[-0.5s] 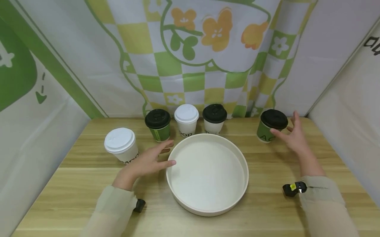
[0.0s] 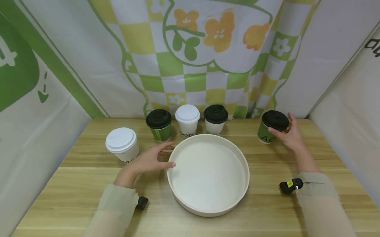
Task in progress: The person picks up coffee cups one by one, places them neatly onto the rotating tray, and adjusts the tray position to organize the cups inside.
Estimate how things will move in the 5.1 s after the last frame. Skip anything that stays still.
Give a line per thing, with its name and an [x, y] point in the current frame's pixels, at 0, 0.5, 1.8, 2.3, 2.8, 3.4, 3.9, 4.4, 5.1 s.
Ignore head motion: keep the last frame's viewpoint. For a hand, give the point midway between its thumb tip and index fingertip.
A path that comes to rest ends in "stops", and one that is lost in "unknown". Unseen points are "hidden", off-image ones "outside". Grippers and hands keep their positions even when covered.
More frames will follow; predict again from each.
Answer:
green coffee cup with black lid: [273, 126] [272, 125] [272, 123] [269, 117] [261, 116] [244, 126] [233, 138] [224, 151] [215, 169]
right hand: [273, 120] [269, 120] [268, 117] [266, 112] [257, 113] [240, 123] [229, 134] [220, 146] [211, 164]

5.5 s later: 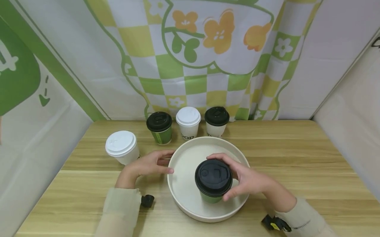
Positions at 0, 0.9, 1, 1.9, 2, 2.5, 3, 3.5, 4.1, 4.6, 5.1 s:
green coffee cup with black lid: [213, 180] [216, 190] stops
right hand: [210, 176] [212, 185] [213, 186] [228, 151] [230, 148] [230, 138] [227, 136] [227, 129] [225, 123] [222, 121] [218, 119]

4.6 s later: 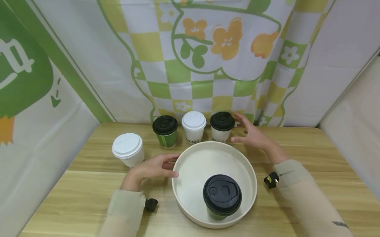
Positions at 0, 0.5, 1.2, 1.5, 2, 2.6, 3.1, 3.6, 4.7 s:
white coffee cup with black lid: [221, 127] [221, 127] [221, 127] [221, 127] [221, 127] [226, 127] [232, 126] [242, 126] [259, 138]
right hand: [227, 125] [224, 124] [221, 124] [219, 125] [216, 126] [221, 125] [228, 122] [238, 123] [255, 136]

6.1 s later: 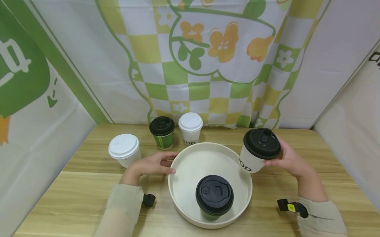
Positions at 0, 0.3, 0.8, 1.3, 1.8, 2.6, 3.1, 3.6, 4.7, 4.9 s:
green coffee cup with black lid: [214, 197] [214, 197] [214, 197] [212, 197] [208, 196] [203, 194] [200, 193] [196, 190] stops
white coffee cup with black lid: [258, 149] [258, 150] [258, 150] [258, 150] [259, 149] [257, 151] [248, 155] [244, 162] [237, 179] [237, 181]
left hand: [174, 161] [170, 162] [166, 172] [168, 170] [170, 167] [172, 163] [173, 160] stops
right hand: [255, 148] [254, 148] [255, 148] [255, 148] [255, 148] [253, 149] [244, 152] [240, 158] [234, 175] [234, 177]

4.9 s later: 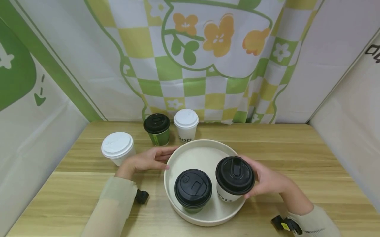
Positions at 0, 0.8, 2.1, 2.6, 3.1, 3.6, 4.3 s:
white coffee cup with black lid: [233, 178] [230, 187] [229, 191] stops
right hand: [230, 175] [227, 184] [226, 187] [227, 183] [243, 170] [242, 158] [237, 161]

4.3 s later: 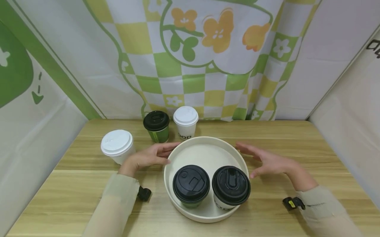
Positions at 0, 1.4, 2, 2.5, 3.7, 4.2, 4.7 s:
left hand: [172, 152] [171, 142] [157, 133] [137, 129] [110, 139] [112, 141] [117, 144]

